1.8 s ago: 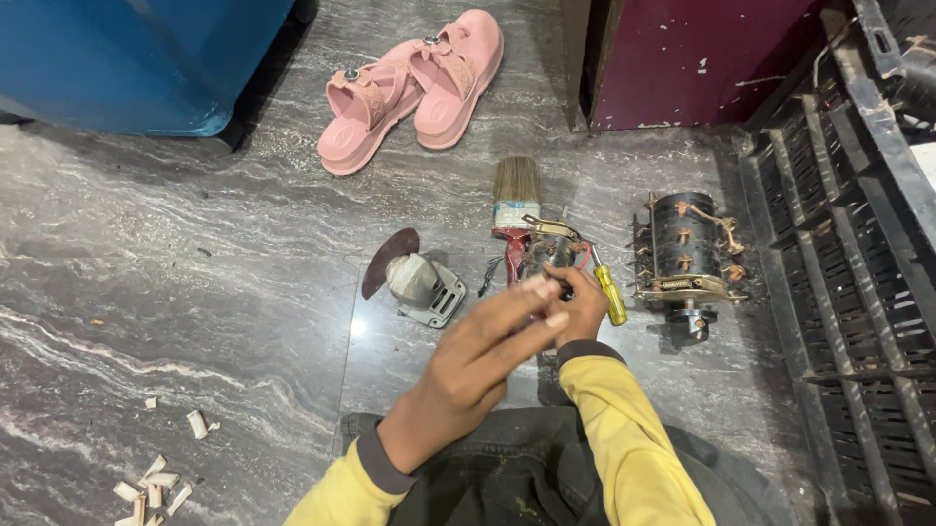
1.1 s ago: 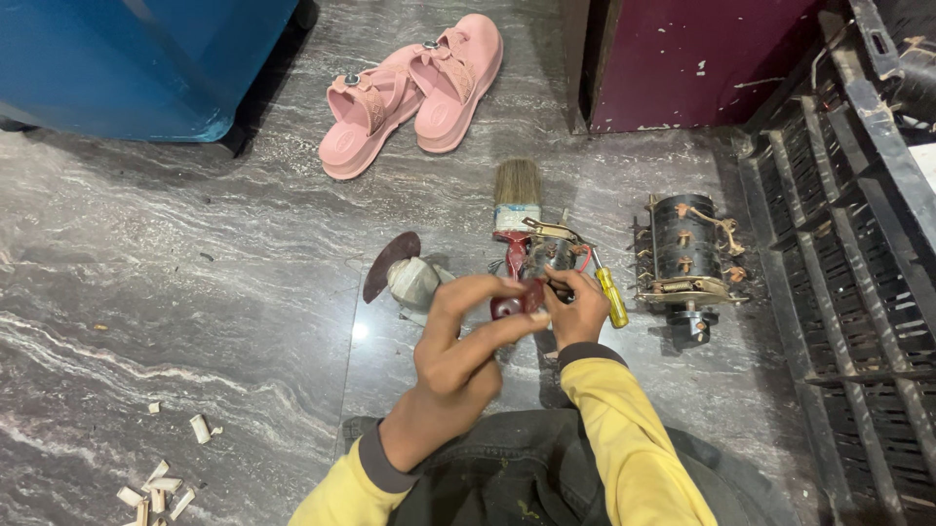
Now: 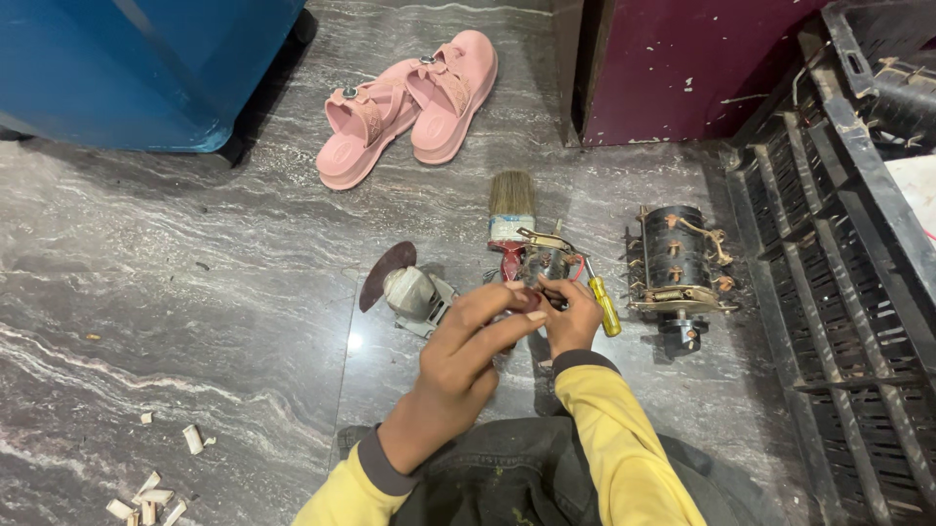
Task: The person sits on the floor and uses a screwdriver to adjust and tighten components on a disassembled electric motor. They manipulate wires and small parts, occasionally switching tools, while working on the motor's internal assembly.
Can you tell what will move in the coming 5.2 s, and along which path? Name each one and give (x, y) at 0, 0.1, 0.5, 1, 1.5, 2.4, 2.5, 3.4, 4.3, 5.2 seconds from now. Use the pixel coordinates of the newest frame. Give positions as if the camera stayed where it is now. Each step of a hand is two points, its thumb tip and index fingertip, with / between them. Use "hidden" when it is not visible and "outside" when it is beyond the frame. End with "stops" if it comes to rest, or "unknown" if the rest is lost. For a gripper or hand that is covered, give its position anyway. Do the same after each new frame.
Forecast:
red-handled screwdriver: (524, 301) (526, 304) (528, 309) (532, 316) (521, 312) (502, 304) (501, 303) (495, 298) (495, 304) (505, 311)
left hand: (489, 341)/(531, 312) (495, 344)/(536, 313) (512, 350)/(559, 334) (509, 344)/(554, 322) (493, 346)/(542, 327) (484, 338)/(514, 320) (475, 347)/(519, 328) (474, 332)/(512, 308) (478, 332)/(503, 290) (474, 339)/(526, 315)

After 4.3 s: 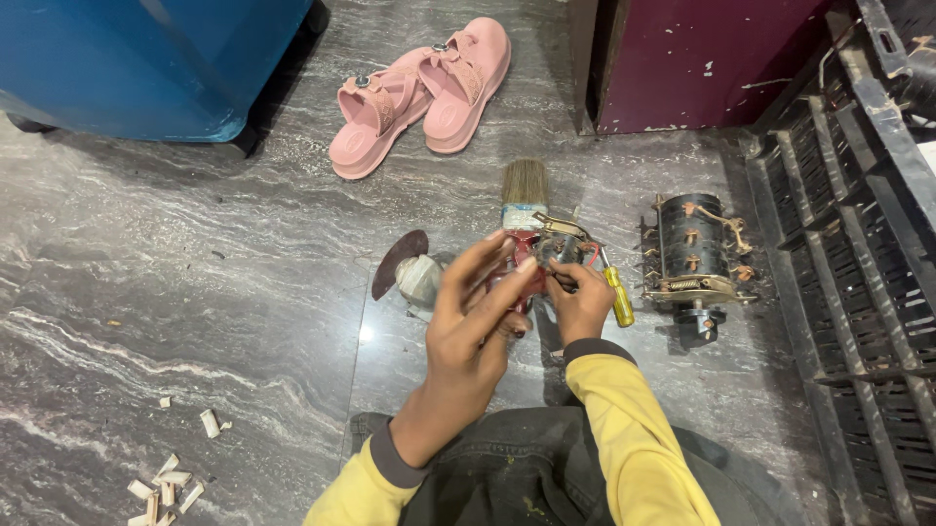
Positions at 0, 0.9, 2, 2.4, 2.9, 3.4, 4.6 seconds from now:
red-handled screwdriver: (519, 283) (529, 290) (500, 288) (524, 313) (526, 301) (528, 290) (532, 288)
left hand: (501, 312)/(529, 269) (497, 319)/(551, 293) (508, 291)/(489, 250) (566, 289)/(550, 274) (566, 327)/(555, 293) (535, 309)/(517, 256) (501, 323)/(530, 244)

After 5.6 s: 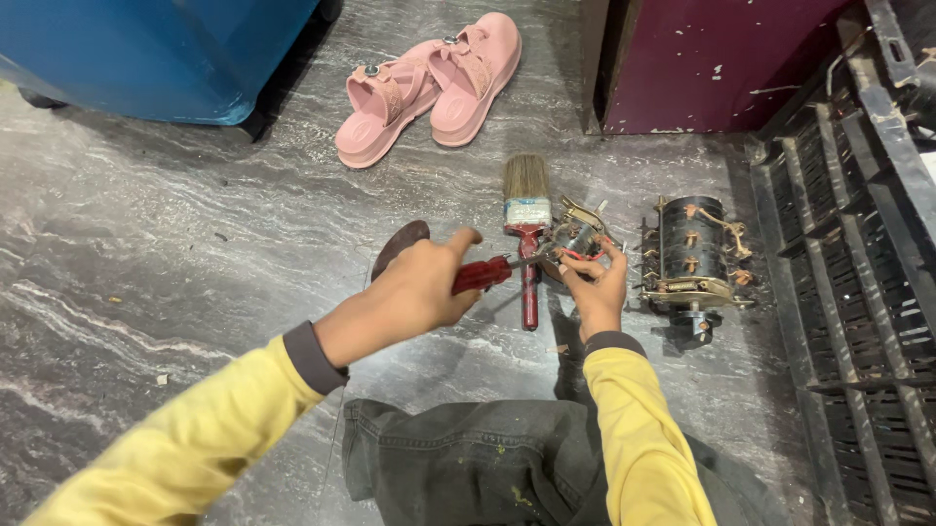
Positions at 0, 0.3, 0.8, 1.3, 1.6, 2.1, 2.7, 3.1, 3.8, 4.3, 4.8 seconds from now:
red-handled screwdriver: (487, 272) (502, 269) (513, 272) (486, 287) (497, 268) (466, 282) (488, 231) (478, 267) stops
small black motor assembly: (575, 238) (579, 240) (580, 250) (579, 242) (574, 237) (605, 216) stops
short red wire: (579, 256) (578, 258) (581, 258) (584, 252) (581, 252) (584, 253) (608, 260) (652, 263) (655, 255) (660, 274) hidden
left hand: (472, 295)/(474, 241) (454, 292)/(504, 266) (466, 299)/(507, 271) (482, 310)/(471, 251) (459, 307)/(502, 260) (440, 311)/(453, 260) (502, 275)/(497, 214) (671, 241)/(707, 208) (708, 232)/(704, 194) (704, 250)/(697, 233) (693, 258)/(712, 242)
right hand: (559, 266)/(598, 239) (555, 272)/(567, 247) (558, 281)/(576, 249) (573, 270)/(597, 254) (577, 270)/(590, 259) (588, 279)/(597, 258) (642, 289)/(641, 274) (681, 281)/(679, 266) (724, 276)/(725, 260) (724, 285)/(721, 269) (751, 277)/(711, 261)

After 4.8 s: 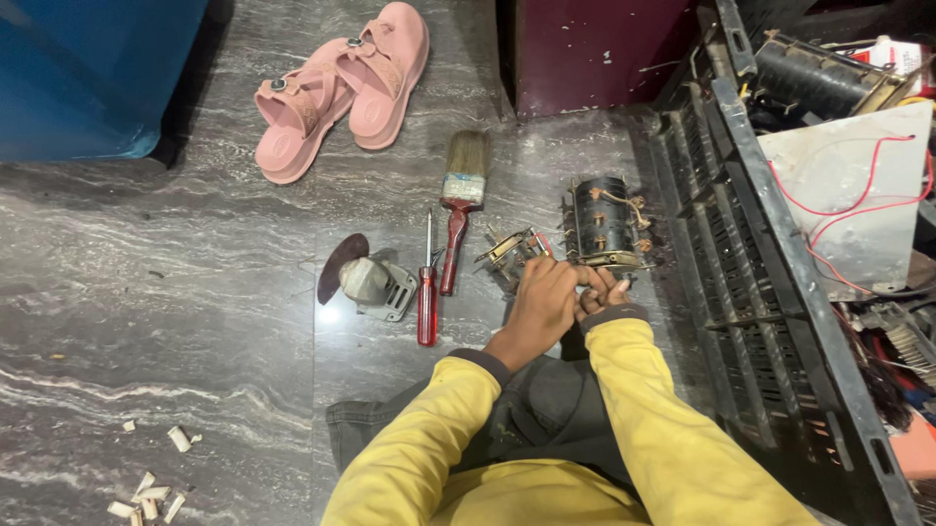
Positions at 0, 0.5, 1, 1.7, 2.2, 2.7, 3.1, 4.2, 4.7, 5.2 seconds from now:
red-handled screwdriver: (427, 291) (427, 291) (427, 291) (427, 291) (429, 250) (423, 259) (425, 221) (508, 255) (500, 255) (493, 244)
large black cylindrical motor assembly: (604, 224) (604, 224) (606, 222) (594, 246) (597, 237) (597, 235) (599, 235) (592, 243) stops
short red wire: hidden hidden hidden (521, 239) (548, 283) stops
left hand: (570, 288)/(578, 278) (543, 245)/(534, 239) (545, 245)/(543, 230) (559, 255)/(560, 243) (440, 292)/(429, 261) (419, 289)/(388, 256) (403, 235)/(369, 210) (471, 249)/(440, 217) (464, 249)/(431, 215) (449, 232)/(424, 206)
right hand: (628, 273)/(602, 262) (652, 300)/(638, 289) (605, 267)/(624, 289) (601, 284)/(612, 255) (579, 270)/(613, 237) (612, 267)/(604, 239) (615, 265)/(607, 235) (622, 273)/(598, 253) stops

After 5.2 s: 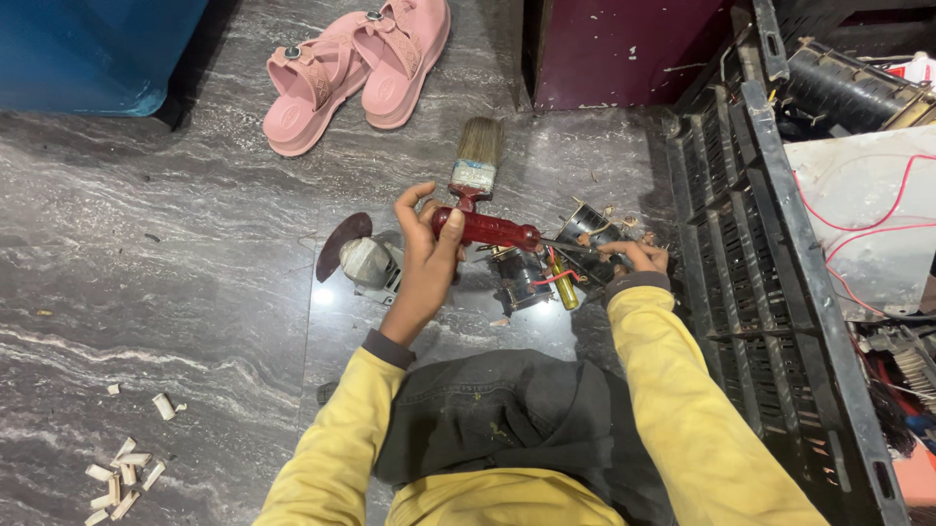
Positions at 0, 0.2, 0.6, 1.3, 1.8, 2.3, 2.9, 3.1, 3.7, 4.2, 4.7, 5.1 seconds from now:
red-handled screwdriver: (500, 232) (506, 223) (512, 214) (510, 199) (499, 203) (511, 194) (525, 201) (521, 209) (521, 203) (521, 205) (525, 209) (530, 212)
left hand: (457, 214)/(433, 185) (459, 208)/(448, 176) (460, 195)/(463, 170) (485, 188)/(481, 158) (475, 172)/(459, 174) (487, 156)/(471, 169) (504, 167)/(493, 148) (507, 172)/(480, 141) (504, 158)/(478, 139) (509, 168)/(490, 154) (517, 165)/(497, 146) (525, 160)/(511, 142)
right hand: (623, 276)/(605, 250) (623, 274)/(605, 250) (615, 271)/(607, 248) (601, 279)/(611, 225) (596, 287)/(611, 227) (589, 265)/(613, 228) (600, 275)/(624, 264) (601, 276)/(620, 265) (603, 273)/(617, 256) stops

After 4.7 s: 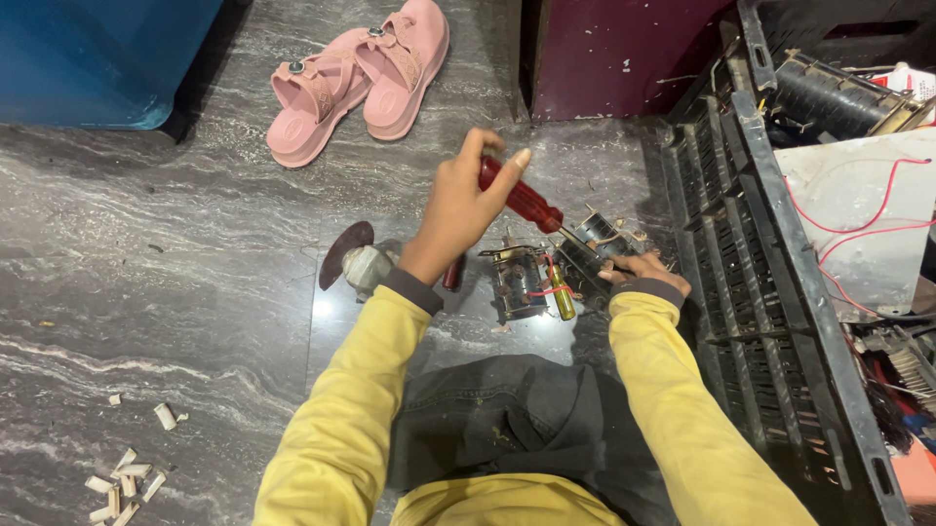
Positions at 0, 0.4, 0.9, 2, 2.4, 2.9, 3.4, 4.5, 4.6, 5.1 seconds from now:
red-handled screwdriver: (531, 205) (535, 207) (541, 198) (540, 188) (531, 194) (536, 197) (531, 197) (514, 193) (516, 190) (536, 183)
left hand: (522, 165)/(502, 148) (529, 161)/(516, 144) (536, 160)/(517, 128) (529, 144)/(519, 129) (524, 143)/(505, 139) (529, 158)/(508, 139) (522, 162)/(508, 132) (506, 168)/(483, 150) (508, 162)/(486, 144) (526, 148)/(518, 121)

